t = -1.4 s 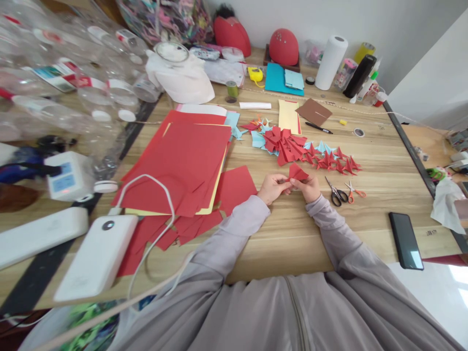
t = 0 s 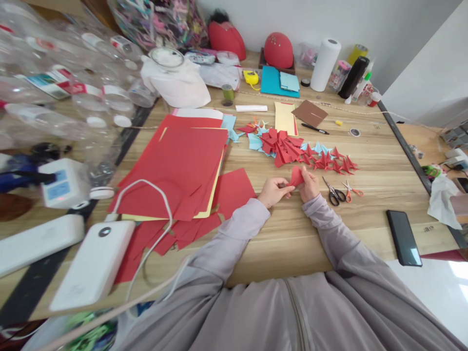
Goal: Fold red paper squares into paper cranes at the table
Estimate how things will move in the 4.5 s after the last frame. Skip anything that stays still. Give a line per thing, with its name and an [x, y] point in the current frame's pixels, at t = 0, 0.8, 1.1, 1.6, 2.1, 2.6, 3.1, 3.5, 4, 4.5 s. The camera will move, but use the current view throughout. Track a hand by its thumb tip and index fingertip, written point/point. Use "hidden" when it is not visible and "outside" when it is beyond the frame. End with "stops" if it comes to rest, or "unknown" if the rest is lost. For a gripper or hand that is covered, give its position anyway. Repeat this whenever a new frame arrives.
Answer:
left hand: [298, 188]/[291, 190] [297, 187]/[291, 189] [296, 184]/[293, 186] [293, 185]/[289, 187] [295, 183]/[292, 184] [295, 181]/[292, 183] [295, 183]/[293, 184] [296, 182]/[292, 184] [291, 179]/[289, 181] [292, 179]/[288, 182]
right hand: [303, 167]/[299, 178] [295, 171]/[292, 181] [294, 172]/[292, 180] [289, 177]/[290, 182] [301, 168]/[298, 177] [290, 176]/[291, 179] [292, 176]/[295, 180] [297, 170]/[296, 178] [298, 169]/[297, 175] [315, 162]/[305, 171]

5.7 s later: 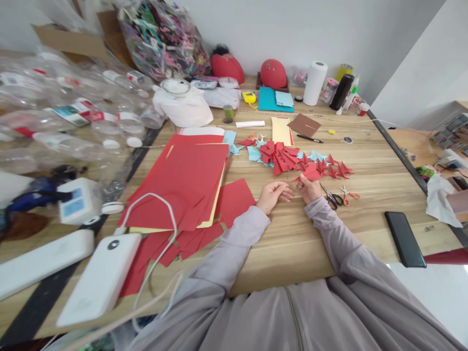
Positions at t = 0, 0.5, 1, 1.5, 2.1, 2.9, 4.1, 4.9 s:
folded red paper: [309, 175] [303, 176] [305, 177] [286, 189] [277, 188] [277, 186] [277, 189] [276, 185]
right hand: [301, 174]/[303, 181] [291, 181]/[296, 185] [292, 181]/[296, 185] [295, 184]/[294, 189] [289, 188]/[290, 186] [286, 190]/[288, 187] [288, 190]/[290, 189] [289, 189]/[289, 185]

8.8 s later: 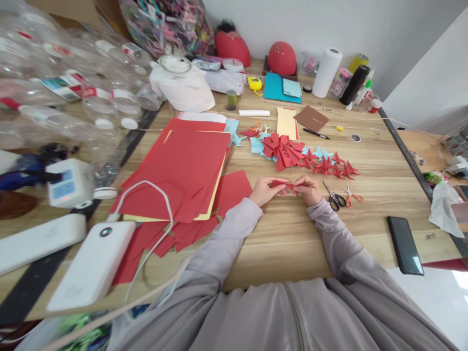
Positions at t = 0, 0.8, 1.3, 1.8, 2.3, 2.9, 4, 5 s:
left hand: [288, 187]/[289, 182] [288, 186]/[289, 182] [276, 176]/[285, 175] [289, 191]/[289, 183] [291, 192]/[289, 183] [290, 190]/[288, 188] stops

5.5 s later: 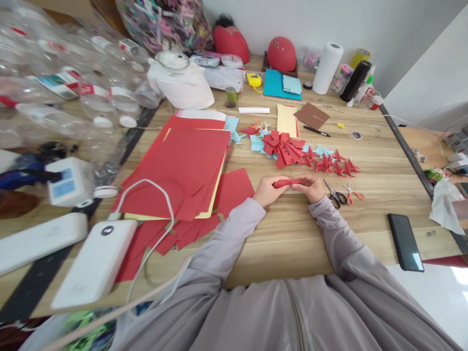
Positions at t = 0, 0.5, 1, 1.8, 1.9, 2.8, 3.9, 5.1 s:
right hand: [292, 187]/[293, 181] [291, 185]/[291, 184] [293, 184]/[293, 184] [290, 187]/[289, 187] [290, 187]/[289, 187] [292, 185]/[290, 185] [291, 185]/[290, 188] [290, 186]/[290, 190]

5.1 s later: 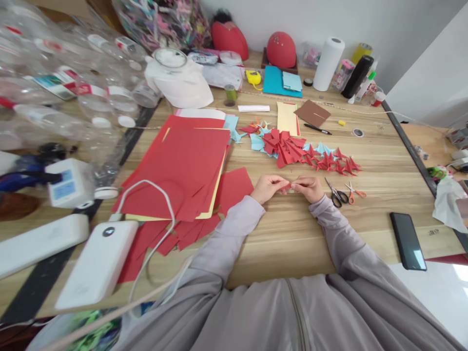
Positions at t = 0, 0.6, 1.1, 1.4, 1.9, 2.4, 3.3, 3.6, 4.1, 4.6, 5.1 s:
folded red paper: [286, 185] [285, 186] [285, 185] [285, 185] [283, 183] [287, 185] [287, 181] [288, 180] [289, 183] [280, 195] [282, 196]
left hand: [290, 183]/[289, 186] [290, 180]/[287, 186] [290, 178]/[282, 185] [290, 177]/[278, 184] [292, 187]/[290, 184] [291, 187]/[288, 188] [289, 182]/[290, 182] [287, 181]/[287, 179] [293, 186]/[293, 185] [292, 190]/[293, 194] [295, 189]/[297, 193]

